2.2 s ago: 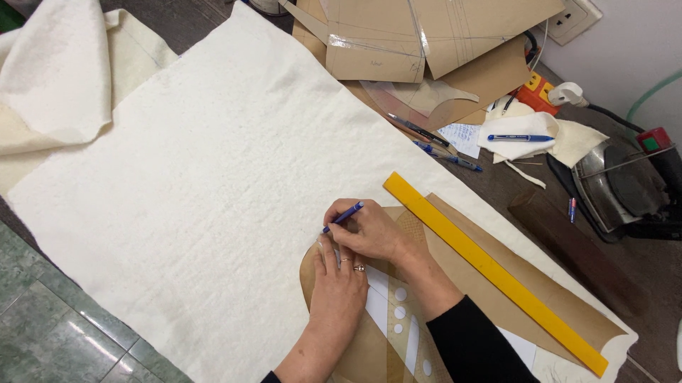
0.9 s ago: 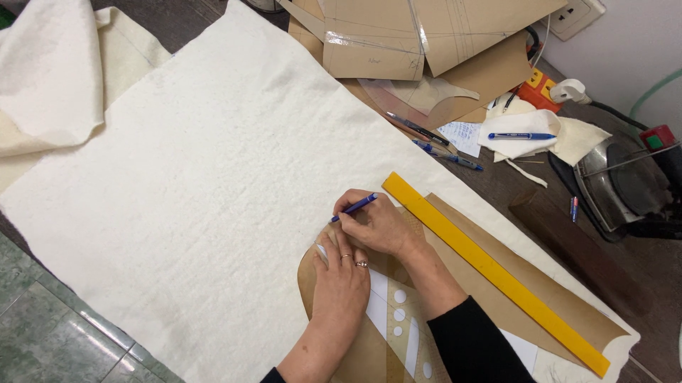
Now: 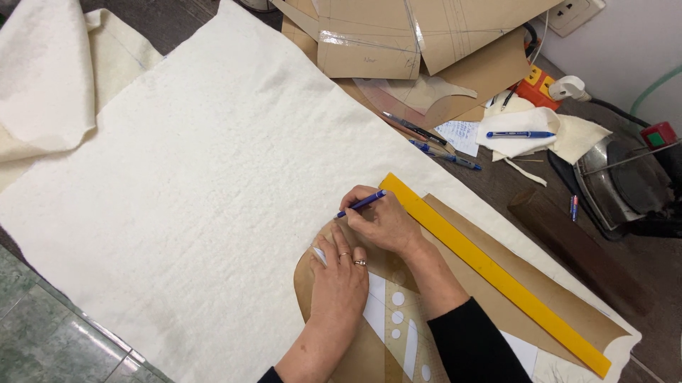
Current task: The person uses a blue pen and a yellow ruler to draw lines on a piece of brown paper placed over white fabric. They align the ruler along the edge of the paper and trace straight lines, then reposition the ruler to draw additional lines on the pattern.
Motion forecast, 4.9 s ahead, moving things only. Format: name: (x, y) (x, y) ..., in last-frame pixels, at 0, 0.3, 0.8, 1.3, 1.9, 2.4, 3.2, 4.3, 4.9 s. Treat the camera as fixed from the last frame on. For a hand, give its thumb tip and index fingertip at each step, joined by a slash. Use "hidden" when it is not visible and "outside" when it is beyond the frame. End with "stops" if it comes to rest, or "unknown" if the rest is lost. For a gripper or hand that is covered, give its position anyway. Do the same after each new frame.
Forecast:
dark blue pen: (360, 204) (362, 203) (377, 199) (366, 206) (382, 202) (383, 202) (397, 201) (441, 207) (462, 235)
left hand: (354, 266)/(350, 253) (352, 266)/(349, 251) (354, 262)/(354, 231) (352, 263)/(355, 234) (352, 266)/(360, 228) (356, 262)/(362, 225) (360, 251)/(363, 221) (356, 262)/(370, 225) (391, 253)/(394, 223)
right hand: (350, 211)/(346, 213) (353, 209)/(349, 211) (365, 206)/(359, 205) (354, 211)/(349, 212) (370, 206)/(364, 207) (371, 207)/(364, 208) (383, 205)/(376, 206) (423, 205)/(418, 200) (446, 244)/(447, 224)

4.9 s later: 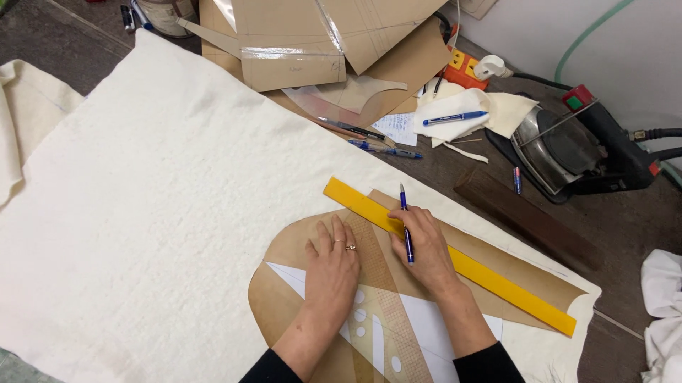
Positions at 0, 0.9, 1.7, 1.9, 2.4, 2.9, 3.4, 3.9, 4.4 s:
dark blue pen: (406, 224) (418, 250) (366, 202) (353, 200) (345, 202) (357, 197) (365, 196) (374, 192) (381, 188)
yellow ruler: (450, 257) (456, 269) stops
right hand: (393, 236)/(390, 216) (409, 264)/(403, 246) (349, 200)/(343, 197) (336, 203)/(333, 201) (328, 209)/(326, 206) (342, 204)/(339, 201) (351, 199)/(348, 200) (359, 197)/(357, 199) (366, 196)/(364, 198)

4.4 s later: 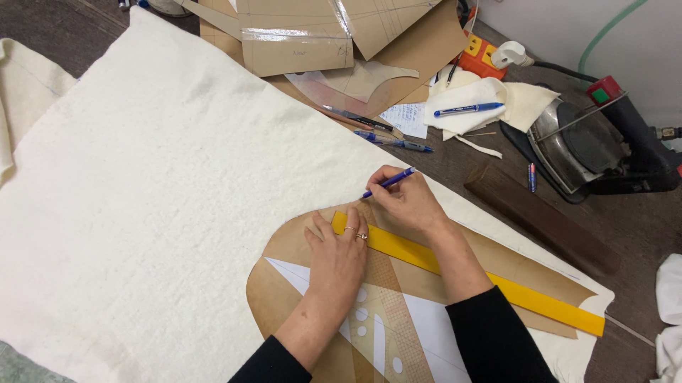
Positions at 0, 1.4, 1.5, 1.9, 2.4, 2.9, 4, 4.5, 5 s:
dark blue pen: (388, 183) (393, 178) (393, 179) (398, 175) (400, 174) (408, 169) (411, 169) (414, 168) (481, 247)
left hand: (352, 245)/(357, 216) (389, 240)/(390, 214) (390, 239)/(390, 212) (392, 236)/(392, 211) (391, 236)/(391, 212) (390, 235)/(390, 214) (390, 235)/(390, 215) (390, 234)/(390, 215) (376, 243)/(388, 219)
right hand: (371, 191)/(369, 193) (378, 195)/(374, 190) (379, 191)/(375, 186) (383, 186)/(379, 181) (387, 182)/(381, 177) (393, 179)/(388, 173) (394, 176)/(390, 172) (398, 175)/(394, 171) (458, 231)/(454, 224)

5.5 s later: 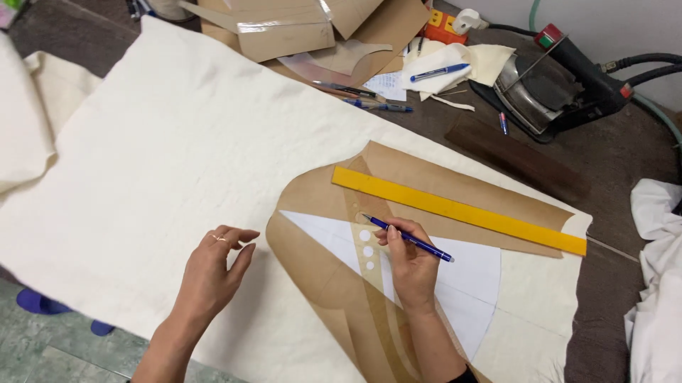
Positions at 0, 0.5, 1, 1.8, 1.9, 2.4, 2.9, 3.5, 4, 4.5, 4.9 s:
dark blue pen: (408, 237) (416, 238) (312, 229) (290, 228) (291, 229) (291, 231) (292, 230) stops
left hand: (250, 248)/(257, 239) (268, 241)/(277, 234) (277, 199)/(283, 200) (283, 202)/(287, 202) (281, 201)/(286, 202) (279, 200)/(286, 203) (252, 224)/(265, 212) (251, 227)/(265, 215) (273, 196)/(283, 193) (281, 206)/(289, 196) (279, 207)/(286, 198)
right hand: (391, 231)/(386, 221) (402, 228)/(395, 215) (301, 218)/(300, 202) (282, 218)/(279, 214) (282, 219)/(279, 214) (282, 219)/(279, 216) (283, 220)/(281, 216) (281, 220)/(278, 216) (282, 221)/(280, 219) (280, 216)/(281, 211) (281, 215)/(280, 212)

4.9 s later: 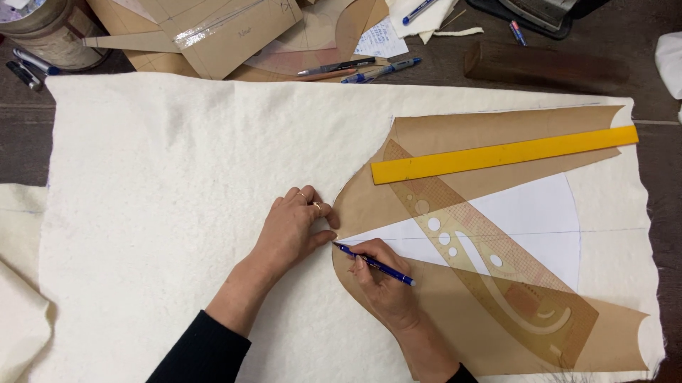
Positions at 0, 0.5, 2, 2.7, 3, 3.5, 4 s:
dark blue pen: (374, 264) (374, 264) (378, 266) (377, 267) (378, 268) (379, 277) (376, 282)
left hand: (332, 238)/(334, 225) (332, 238)/(335, 225) (334, 247)/(331, 233) (333, 252)/(330, 233) (333, 251)/(329, 234) (342, 263)/(342, 258) (335, 256)/(346, 257)
right hand: (358, 258)/(352, 253) (359, 258)/(352, 254) (360, 261)/(353, 261) (361, 261)/(353, 263) (361, 265)/(355, 268) (362, 273)/(355, 271) (361, 278)/(355, 275)

